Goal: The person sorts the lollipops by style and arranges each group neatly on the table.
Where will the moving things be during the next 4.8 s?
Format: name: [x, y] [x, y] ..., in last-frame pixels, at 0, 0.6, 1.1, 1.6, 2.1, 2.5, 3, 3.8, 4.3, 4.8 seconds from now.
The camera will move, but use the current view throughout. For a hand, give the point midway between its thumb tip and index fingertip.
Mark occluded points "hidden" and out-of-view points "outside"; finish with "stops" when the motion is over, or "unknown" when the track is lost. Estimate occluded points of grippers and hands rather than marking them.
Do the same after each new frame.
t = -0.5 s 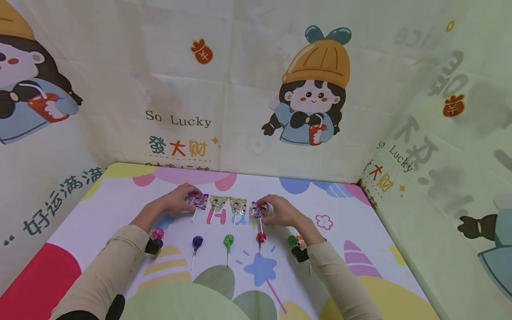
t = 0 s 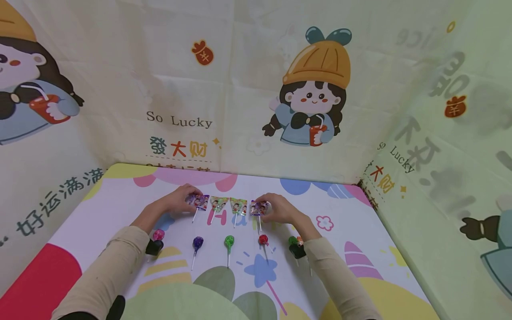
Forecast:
right hand: [257, 212] [256, 211] [255, 212] [257, 213] [260, 215] [262, 216] [267, 225] [278, 237] [284, 239] [289, 241]

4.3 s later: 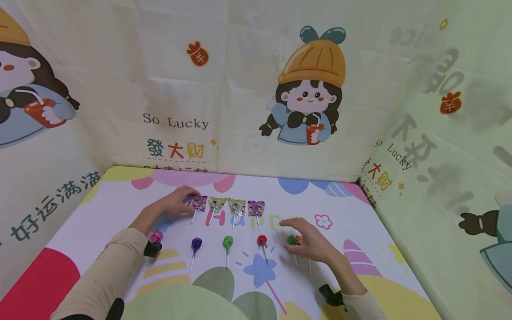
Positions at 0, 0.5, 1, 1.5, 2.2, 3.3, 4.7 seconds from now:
right hand: [283, 238] [288, 239] [294, 241] [299, 244] [305, 247] stops

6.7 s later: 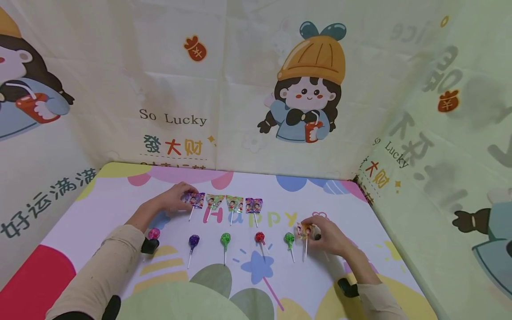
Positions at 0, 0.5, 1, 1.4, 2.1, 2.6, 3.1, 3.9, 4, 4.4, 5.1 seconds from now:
lollipop in flat orange packet: [304, 231] [302, 222] [295, 213] [288, 210] [280, 207] [276, 206] stops
right hand: [306, 235] [302, 225] [295, 217] [288, 213] [279, 210] [275, 209] [273, 210] [277, 210] [279, 210] [282, 213] [277, 216]

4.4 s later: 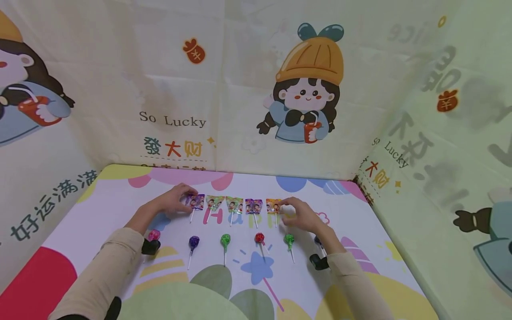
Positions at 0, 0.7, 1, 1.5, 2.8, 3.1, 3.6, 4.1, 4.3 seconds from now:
left hand: [192, 204] [181, 203] [178, 206] [176, 211] [157, 228] [153, 232] [151, 238] stops
right hand: [281, 214] [276, 217] [273, 220] [264, 222] [227, 229] [215, 232] [201, 241] [191, 247] [189, 247]

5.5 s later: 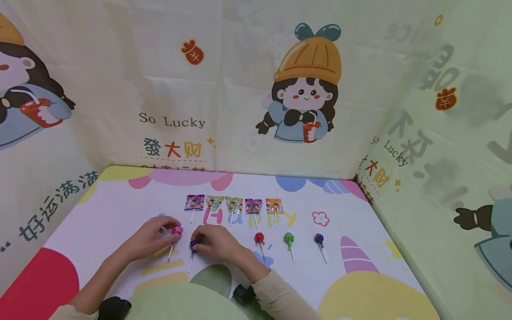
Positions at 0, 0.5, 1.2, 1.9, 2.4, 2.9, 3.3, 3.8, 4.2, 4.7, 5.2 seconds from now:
round pink lollipop: [177, 230] [186, 231] stops
round purple lollipop: [194, 244] [195, 245] [195, 245] [195, 245] [198, 237] [198, 232] stops
right hand: [190, 247] [191, 246] [192, 246] [191, 248] [194, 241] [194, 234] [195, 233] [196, 233] [203, 232] [212, 234] [217, 241]

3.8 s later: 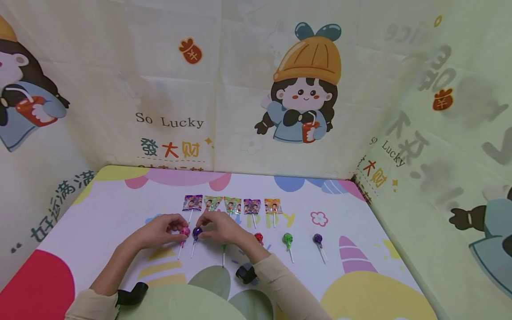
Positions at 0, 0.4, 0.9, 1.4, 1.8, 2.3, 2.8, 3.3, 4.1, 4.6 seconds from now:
round green lollipop: hidden hidden hidden [224, 239] [224, 239] [224, 239] [221, 238] [214, 231] stops
right hand: [195, 234] [202, 233] [211, 235] [216, 242] [217, 244] [218, 244] [216, 242] [208, 235] stops

